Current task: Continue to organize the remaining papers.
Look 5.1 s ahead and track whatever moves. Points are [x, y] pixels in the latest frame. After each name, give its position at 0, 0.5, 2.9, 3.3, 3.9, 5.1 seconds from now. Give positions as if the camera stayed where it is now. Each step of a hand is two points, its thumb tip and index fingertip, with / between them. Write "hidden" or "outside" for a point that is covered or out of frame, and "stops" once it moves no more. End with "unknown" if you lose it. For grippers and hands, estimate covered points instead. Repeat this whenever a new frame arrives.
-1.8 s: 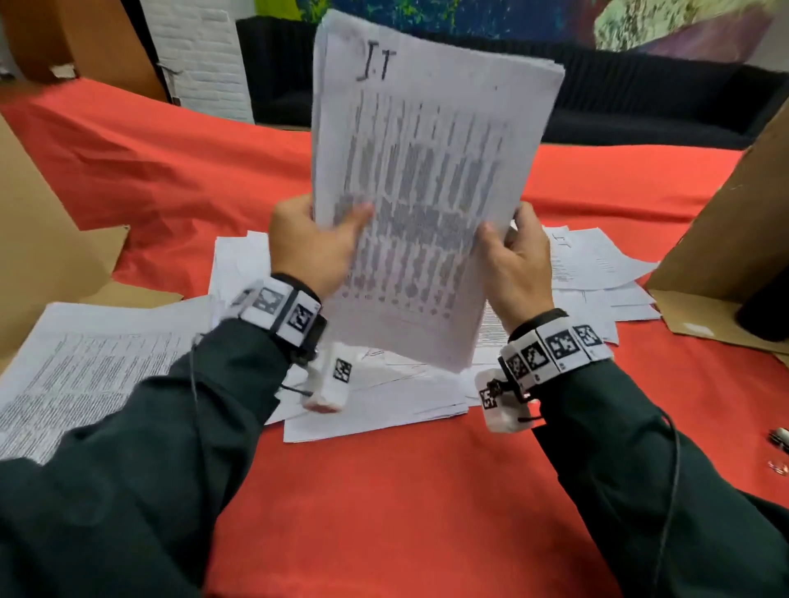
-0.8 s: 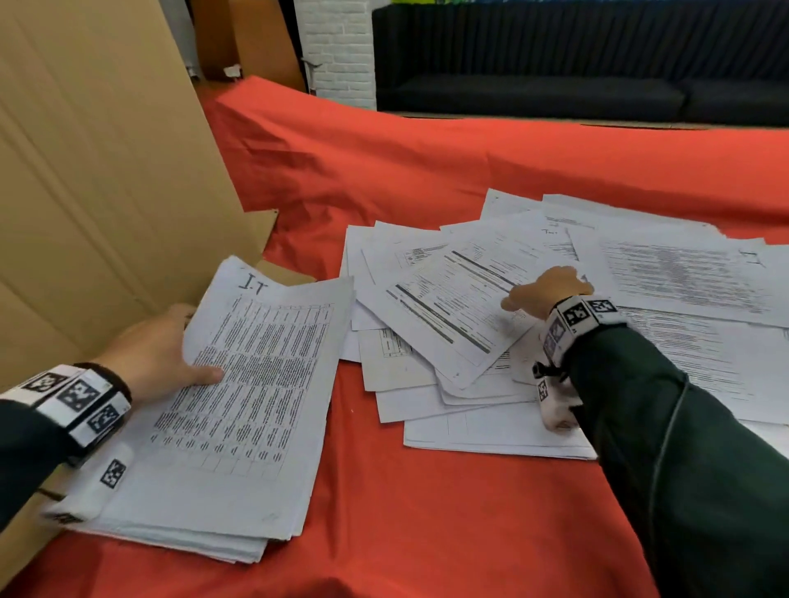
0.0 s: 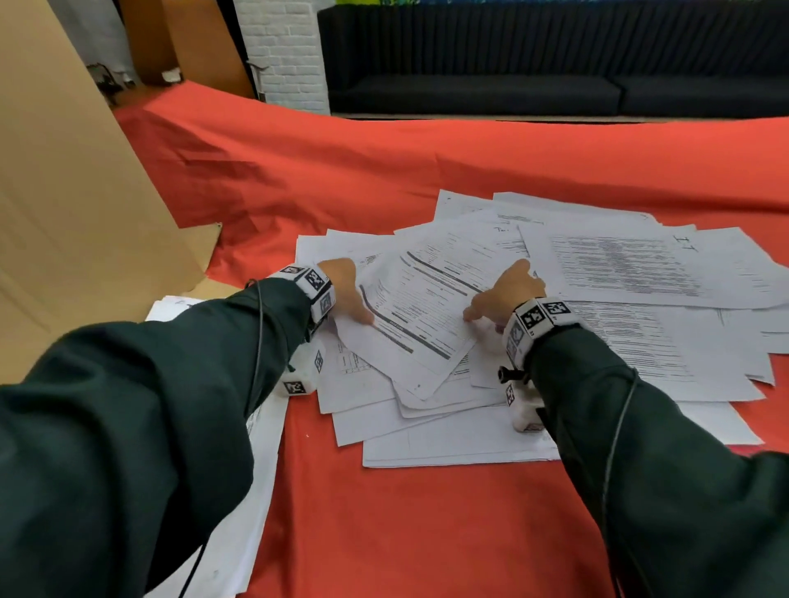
form sheet with black bars: [425, 300] [506, 278] [717, 359] [768, 389] outside [479, 315]
second paper stack marked IT: hidden hidden [469, 270] [499, 327] [492, 322] [622, 304]
left hand: [375, 320]/[348, 299] [426, 241]/[426, 275] [402, 259]/[385, 263] [456, 325]/[433, 318] [423, 331]/[444, 315] [440, 315]/[440, 307]
right hand: [464, 316]/[517, 277] [545, 279]/[574, 282] outside/[782, 351] outside outside [784, 298]/[777, 289]

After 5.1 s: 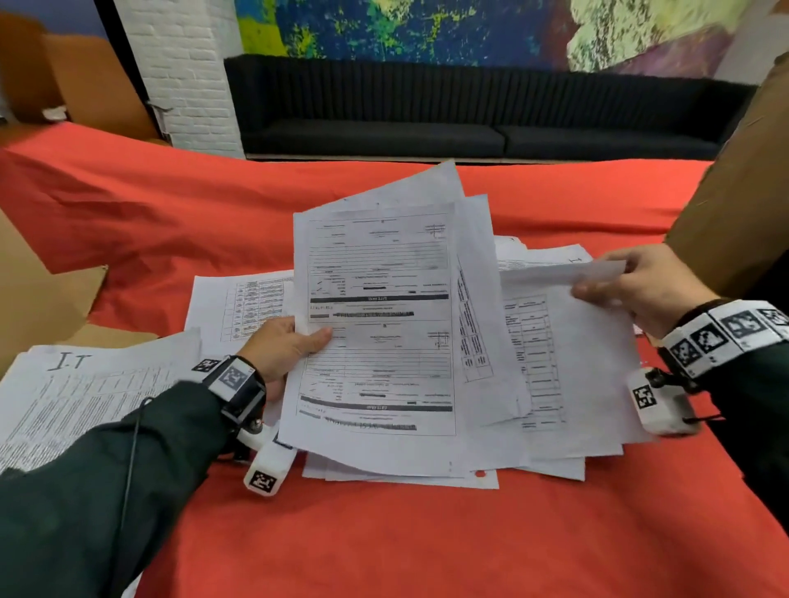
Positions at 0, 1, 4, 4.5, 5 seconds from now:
form sheet with black bars: [376, 333] [392, 403] [411, 411] [415, 399] [405, 505]
second paper stack marked IT: [475, 308] [457, 249] [547, 251] [477, 316] [417, 372]
left hand: [333, 335]/[336, 328] [328, 316]/[331, 321] [393, 356]/[372, 337] [380, 323]/[361, 335] [332, 289]/[359, 308]
right hand: [565, 291]/[575, 286] [629, 203]/[635, 192] [625, 207]/[614, 194] unknown

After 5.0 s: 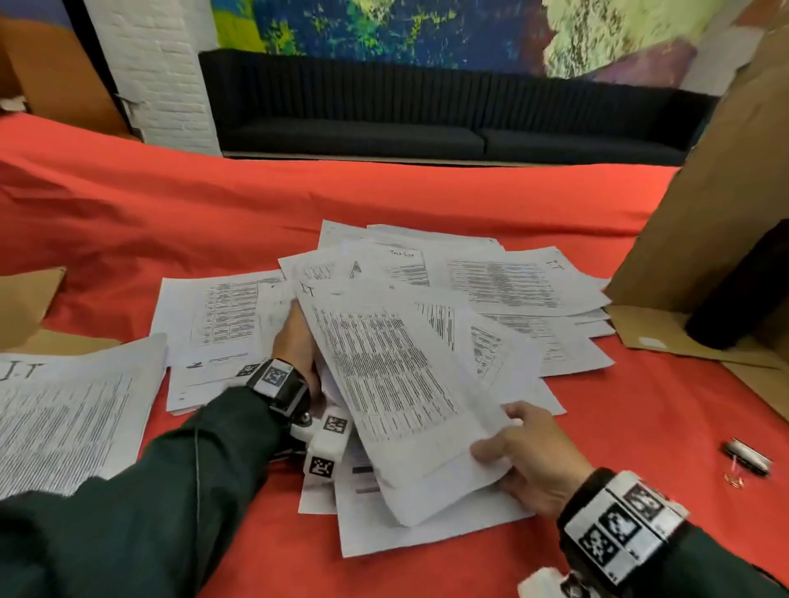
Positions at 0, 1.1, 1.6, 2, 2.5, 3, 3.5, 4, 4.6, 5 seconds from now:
second paper stack marked IT: [394, 376] [390, 363] [419, 252] [424, 248] [417, 262] [395, 216] [3, 460] [2, 516] outside hidden
IT papers with red corner mark: hidden [411, 464] [411, 464] [411, 464] [411, 464] [411, 464] [402, 448] [407, 443] [431, 405] [469, 310]
left hand: [308, 292]/[336, 311] [359, 323]/[341, 321] [388, 237]/[374, 213] [395, 235]/[375, 202] [389, 249]/[368, 249] [345, 228]/[333, 231] outside outside [342, 351]/[317, 306] [331, 328]/[316, 309]
right hand: [476, 461]/[479, 423] [449, 285]/[441, 307] [473, 234]/[492, 196] [488, 216]/[511, 186] [489, 242]/[485, 237] [463, 244]/[464, 240] [429, 372]/[431, 364] [426, 384]/[424, 335] [502, 347]/[511, 338] [536, 313]/[554, 314]

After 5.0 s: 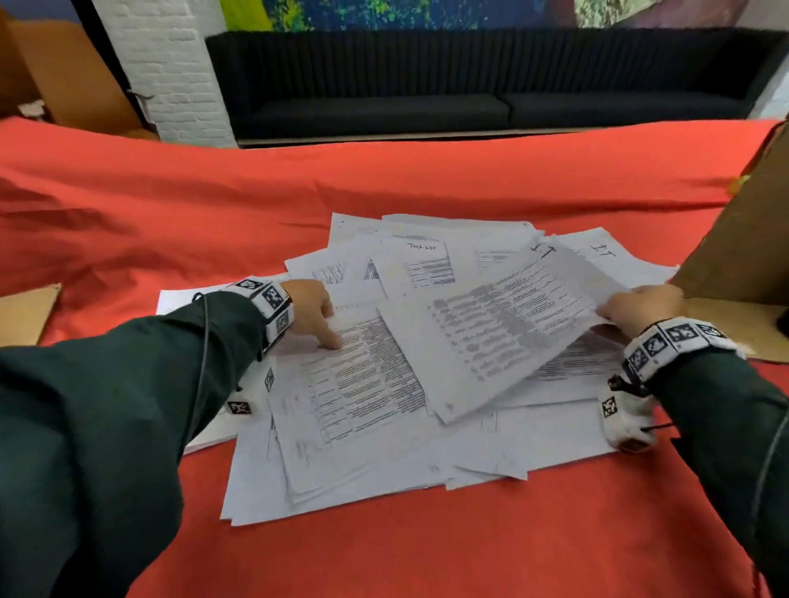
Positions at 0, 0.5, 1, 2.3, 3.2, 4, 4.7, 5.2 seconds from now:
IT papers with red corner mark: [505, 323] [525, 291] [529, 280] [619, 311] [635, 388] [621, 408] [589, 494] [566, 408]
left hand: [342, 341]/[326, 317] [487, 292]/[471, 243] [488, 273]/[471, 253] [456, 342]/[443, 287] [378, 299]/[386, 289] [437, 392]/[446, 357] [392, 334]/[399, 296] [426, 349]/[418, 336]
right hand: [586, 316]/[609, 315] [626, 300]/[632, 303] [609, 302]/[622, 282] [665, 266]/[696, 283] [681, 335]/[696, 339] [693, 352]/[715, 355] [614, 378]/[609, 364] [620, 315]/[594, 299]

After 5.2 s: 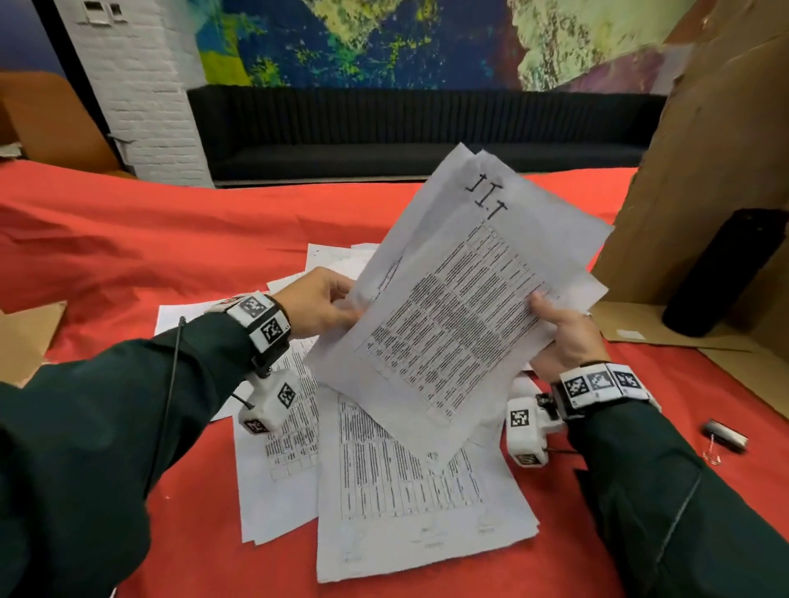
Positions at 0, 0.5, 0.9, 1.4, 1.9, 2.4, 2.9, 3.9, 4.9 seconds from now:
IT papers with red corner mark: [450, 314] [502, 336] [453, 360] [440, 265] [400, 251] [404, 217] [380, 240] [405, 239] [342, 292]
left hand: [386, 324]/[381, 318] [344, 324]/[341, 308] [383, 229]/[381, 223] [401, 299]/[379, 247] [372, 247]/[357, 230] [375, 244]/[358, 221] [354, 201]/[340, 185] [286, 245]/[242, 233] [279, 247]/[205, 158]
right hand: [520, 297]/[515, 295] [565, 305]/[566, 295] [504, 303]/[499, 290] [498, 220]/[502, 215] [450, 233]/[460, 204] [484, 202]/[488, 184] [445, 197]/[455, 167] [507, 239]/[512, 223] [407, 282]/[407, 252]

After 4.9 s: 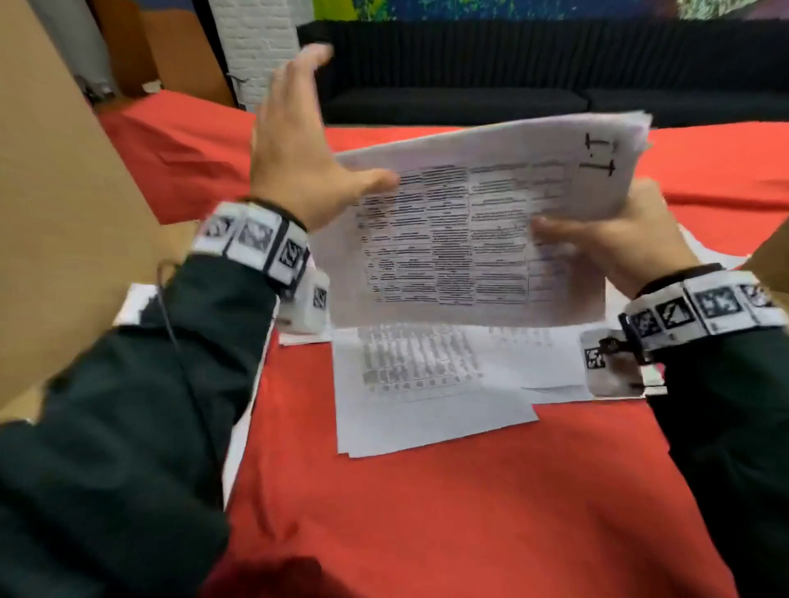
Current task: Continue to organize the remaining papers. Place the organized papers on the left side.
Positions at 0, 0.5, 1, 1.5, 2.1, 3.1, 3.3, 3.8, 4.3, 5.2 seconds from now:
IT papers with red corner mark: [469, 228] [150, 310] [156, 393] [164, 399] [182, 298] stops
bunch of printed table sheets: [419, 370] [419, 370] [419, 370] [419, 370] [409, 315] [487, 311] [491, 298] [513, 261] [548, 110] [516, 185]
left hand: [402, 176]/[339, 73] [140, 274]/[107, 294] [150, 387]/[110, 364] [141, 356]/[111, 324] [380, 319]/[337, 276] [418, 245]/[357, 243] [422, 281]/[376, 257] [475, 268]/[456, 263] [499, 85]/[481, 64] [459, 187]/[450, 173]
right hand: [532, 229]/[537, 196] [462, 304]/[461, 286] [451, 339]/[472, 301] [437, 335]/[466, 305] [435, 324]/[474, 293] [516, 293]/[532, 294] [545, 292]/[559, 294] [551, 264]/[543, 263] [616, 89]/[643, 51] [562, 183]/[573, 162]

